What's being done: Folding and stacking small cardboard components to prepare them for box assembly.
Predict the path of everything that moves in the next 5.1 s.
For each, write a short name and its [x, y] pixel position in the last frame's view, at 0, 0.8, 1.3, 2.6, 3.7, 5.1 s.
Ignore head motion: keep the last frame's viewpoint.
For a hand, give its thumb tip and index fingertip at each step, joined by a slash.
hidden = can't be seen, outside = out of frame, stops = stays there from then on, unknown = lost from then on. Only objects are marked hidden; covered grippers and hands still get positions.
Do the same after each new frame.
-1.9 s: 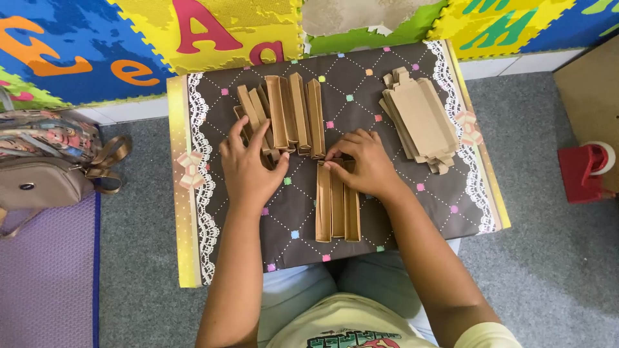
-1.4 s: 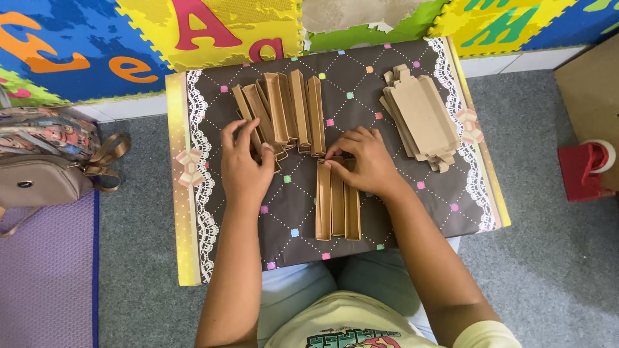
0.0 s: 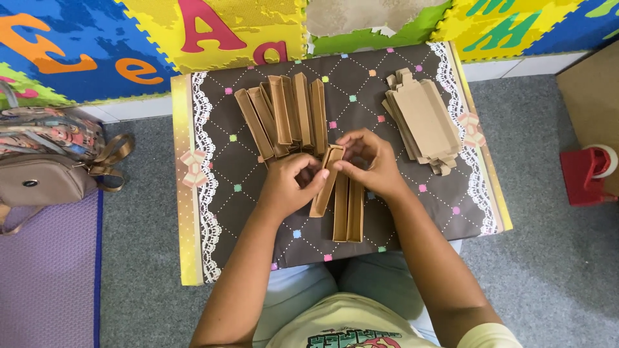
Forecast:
brown cardboard tray piece: [327, 181] [327, 179] [246, 191] hidden hidden hidden
narrow folded cardboard tray: [340, 204] [340, 204] [340, 204] [337, 192] [317, 157] [336, 149]
left hand: [325, 172]/[320, 171] [329, 166]/[320, 168] [230, 172]/[236, 173] [132, 187]/[135, 176] [300, 166]/[292, 159] [308, 174]/[303, 169]
right hand: [333, 167]/[339, 143] [346, 161]/[352, 143] [357, 151]/[349, 126] [342, 157]/[346, 154] [345, 157]/[348, 146] [361, 141]/[362, 117]

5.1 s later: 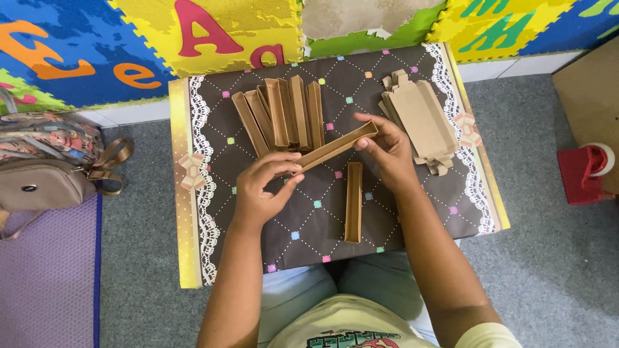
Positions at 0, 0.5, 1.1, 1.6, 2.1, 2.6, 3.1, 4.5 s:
narrow folded cardboard tray: [333, 149] [278, 108] [297, 111] stops
narrow folded cardboard tray: [354, 202] [352, 201] [363, 186] [350, 165] [342, 161] [324, 153] [318, 148] [316, 155]
left hand: [306, 173]/[300, 169] [290, 153]/[275, 153] [296, 153]/[292, 152] [355, 207]/[339, 155] [325, 173]/[327, 157] [311, 166]/[310, 150] [295, 159]/[287, 142] [299, 161]/[298, 156]
right hand: [358, 141]/[359, 117] [350, 165]/[352, 159] [355, 148]/[348, 144] [373, 129]/[370, 122] [360, 135]/[363, 127] [353, 153]/[361, 131] [353, 148]/[359, 132] [345, 153]/[350, 148]

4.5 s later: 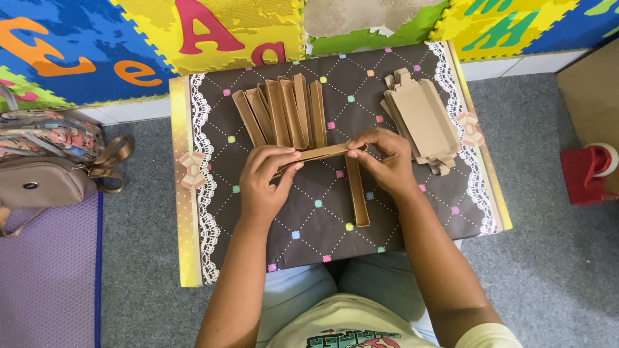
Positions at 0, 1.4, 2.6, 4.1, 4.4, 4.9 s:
narrow folded cardboard tray: [317, 155] [316, 152] [310, 147] [261, 117] stops
narrow folded cardboard tray: [357, 189] [357, 189] [357, 189] [357, 191] [352, 183] [349, 158]
left hand: [300, 161]/[299, 156] [301, 161]/[299, 148] [271, 154]/[256, 155] [280, 149]/[268, 150] [281, 152]/[266, 147] [330, 181]/[323, 157]
right hand: [347, 153]/[351, 148] [356, 147]/[354, 128] [342, 157]/[347, 139] [350, 154]/[348, 147] [348, 149]/[349, 143] [377, 122]/[380, 119]

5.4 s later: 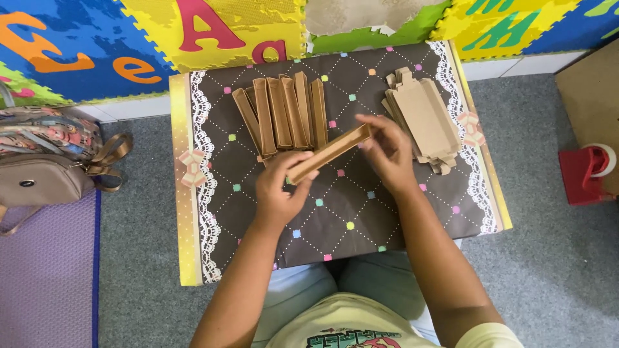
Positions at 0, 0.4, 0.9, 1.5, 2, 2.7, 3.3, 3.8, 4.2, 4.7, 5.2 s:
narrow folded cardboard tray: [329, 154] [316, 160] [290, 174] [309, 137] [281, 159] [296, 169] [301, 177] [298, 172] [304, 176] [317, 182] [328, 177]
left hand: [315, 170]/[311, 155] [302, 164]/[298, 162] [320, 174]/[311, 165] [313, 166]/[321, 149] [266, 153]/[290, 148] [277, 157]/[294, 159] [280, 162]/[294, 162] [274, 160]/[285, 155] [286, 164]/[293, 156] [314, 174]/[314, 171] [302, 173]/[291, 157]
right hand: [362, 141]/[360, 119] [341, 159]/[349, 149] [323, 174]/[325, 160] [316, 184]/[317, 181] [307, 196]/[311, 194] [467, 266]/[479, 266] [465, 268]/[470, 287] [456, 282]/[467, 301] [410, 241]/[416, 238] [337, 203]/[346, 200] [358, 182]/[361, 183]

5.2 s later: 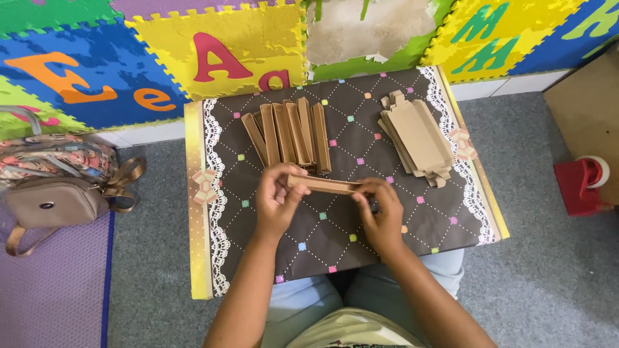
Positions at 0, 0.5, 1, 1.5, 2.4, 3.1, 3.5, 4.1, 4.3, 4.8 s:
narrow folded cardboard tray: [326, 186] [322, 137] [296, 111] [304, 107] stops
narrow folded cardboard tray: [321, 138] [321, 138] [321, 138] [321, 138] [321, 138] [321, 138] [321, 138] [332, 126] [331, 128] [338, 127]
left hand: [303, 185]/[294, 171] [309, 179]/[298, 181] [308, 165]/[287, 155] [309, 176]/[282, 135] [308, 171]/[292, 141] [304, 175]/[285, 139] [305, 173]/[284, 138] [310, 177]/[308, 149] [307, 177]/[301, 149] [323, 184]/[314, 156]
right hand: [356, 193]/[359, 194] [398, 160]/[417, 141] [405, 163]/[413, 147] [408, 163]/[414, 146] [415, 152]/[414, 145] [409, 156]/[412, 145] [416, 156]/[419, 142] [327, 172]/[329, 148] [334, 171]/[335, 147] [333, 175]/[334, 152]

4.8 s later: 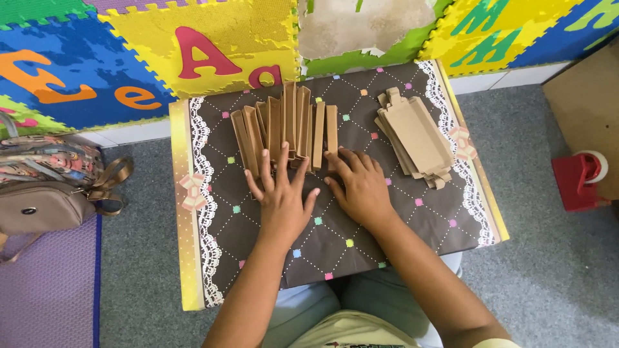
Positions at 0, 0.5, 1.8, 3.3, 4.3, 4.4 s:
narrow folded cardboard tray: [332, 133] [346, 137] [338, 137] [344, 134] [334, 125] [334, 126]
left hand: [317, 191]/[307, 161] [317, 190]/[311, 165] [310, 187]/[310, 182] [262, 179]/[258, 137] [296, 180]/[289, 164] [296, 180]/[290, 163]
right hand: [327, 180]/[328, 156] [347, 163]/[352, 147] [327, 177]/[328, 168] [339, 177]/[333, 154] [318, 182]/[318, 160] [318, 180]/[321, 152]

